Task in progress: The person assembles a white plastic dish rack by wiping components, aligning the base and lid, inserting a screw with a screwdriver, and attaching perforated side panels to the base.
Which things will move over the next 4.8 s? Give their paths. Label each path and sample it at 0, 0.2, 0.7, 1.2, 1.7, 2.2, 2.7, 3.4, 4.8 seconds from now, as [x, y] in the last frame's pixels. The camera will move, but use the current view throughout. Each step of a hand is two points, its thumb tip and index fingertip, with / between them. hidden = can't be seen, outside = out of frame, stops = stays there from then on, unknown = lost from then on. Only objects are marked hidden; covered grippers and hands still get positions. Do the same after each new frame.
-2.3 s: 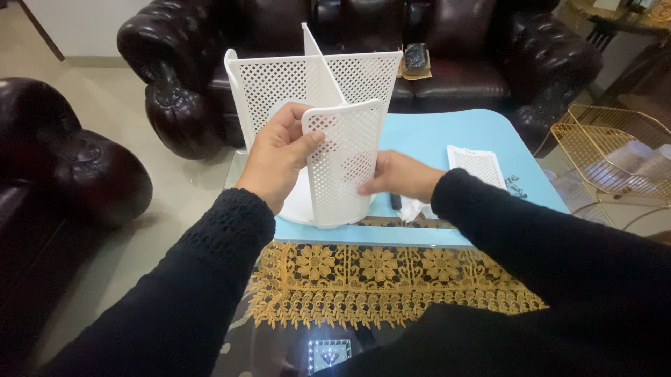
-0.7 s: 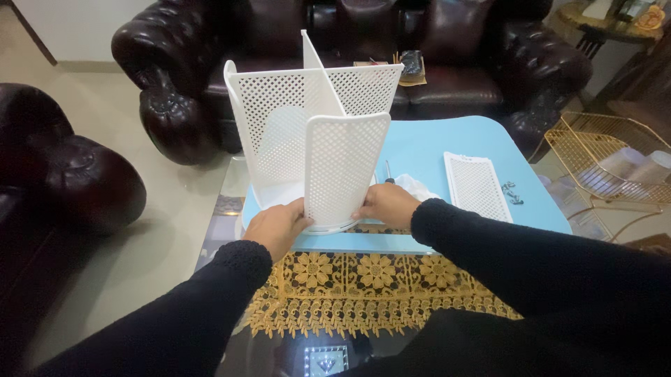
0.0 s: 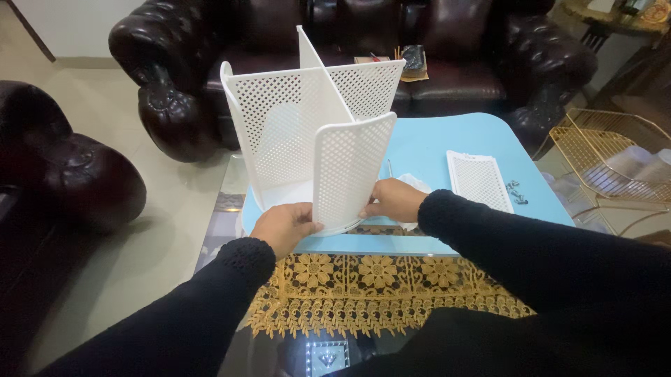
white perforated side panel: [348, 176] [348, 177] [347, 177] [344, 180] [344, 187] [323, 174] [324, 178] [274, 159] [303, 179]
left hand: [318, 227]/[320, 220] [318, 229]/[311, 232] [314, 229]/[312, 231] [311, 230]/[314, 225] [311, 234]/[312, 230] [292, 223]/[296, 216] [294, 226]/[300, 217] [297, 226]/[261, 169] [275, 210]/[282, 207]
right hand: [363, 215]/[363, 210] [363, 216]/[360, 209] [362, 220]/[358, 210] [359, 221]/[357, 210] [359, 224]/[357, 212] [344, 222]/[347, 212] [345, 220]/[346, 211] [332, 235]/[309, 214] [327, 220]/[319, 216]

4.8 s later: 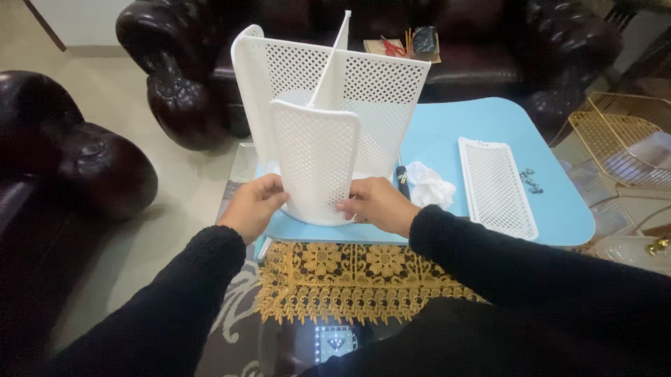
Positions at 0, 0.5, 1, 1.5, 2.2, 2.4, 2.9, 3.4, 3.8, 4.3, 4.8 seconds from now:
white perforated side panel: [315, 164] [325, 166] [329, 162] [333, 164] [331, 158] [332, 154] [335, 167] [307, 158] [262, 144] [267, 135] [267, 135]
white perforated side panel: [496, 187] [496, 187] [496, 187] [496, 187] [496, 187] [496, 187] [496, 187] [496, 187] [498, 187] [515, 190] [533, 208]
left hand: [287, 196]/[293, 193] [298, 200]/[304, 192] [304, 115]/[307, 98] [318, 107]/[316, 103] [310, 146]/[298, 111] [308, 198]/[309, 185] [310, 212]/[315, 200] [301, 205]/[272, 164] [310, 198]/[265, 184] [328, 234]/[283, 204] [453, 260]/[463, 195]
right hand: [339, 206]/[331, 201] [348, 204]/[343, 201] [352, 130]/[344, 119] [347, 119]/[343, 118] [354, 157]/[344, 142] [355, 207]/[353, 196] [353, 213]/[352, 206] [379, 208]/[371, 194] [516, 208]/[542, 207] [536, 213]/[535, 216] [567, 186]/[550, 183]

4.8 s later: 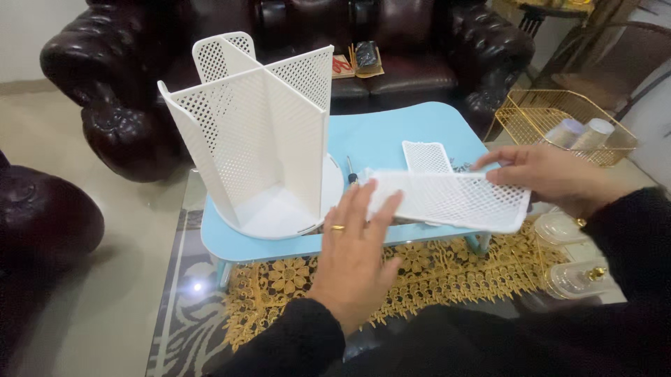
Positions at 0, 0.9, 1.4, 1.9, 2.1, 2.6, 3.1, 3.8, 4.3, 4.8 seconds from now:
white perforated side panel: [200, 159] [200, 159] [184, 137] [167, 133] [167, 133] [167, 133] [167, 133] [167, 133] [170, 138] [174, 137]
white perforated side panel: [446, 199] [326, 213] [264, 216] [234, 224] [228, 230] [215, 224] [209, 205] [251, 180] [259, 177] [261, 178]
left hand: [391, 257]/[389, 195] [315, 232]/[316, 207] [257, 250]/[257, 225] [254, 163]/[270, 147] [275, 140]/[270, 99] [281, 140]/[284, 112] [281, 134]/[287, 112] [269, 227]/[272, 213] [274, 227]/[280, 218] [273, 230]/[279, 220]
right hand: [485, 176]/[474, 174] [377, 206]/[363, 207] [338, 206]/[327, 209] [334, 205]/[325, 208] [329, 207]/[322, 212] [324, 205]/[316, 206] [314, 203]/[305, 196] [314, 208]/[311, 199] [321, 221]/[320, 210] [323, 222]/[329, 213]

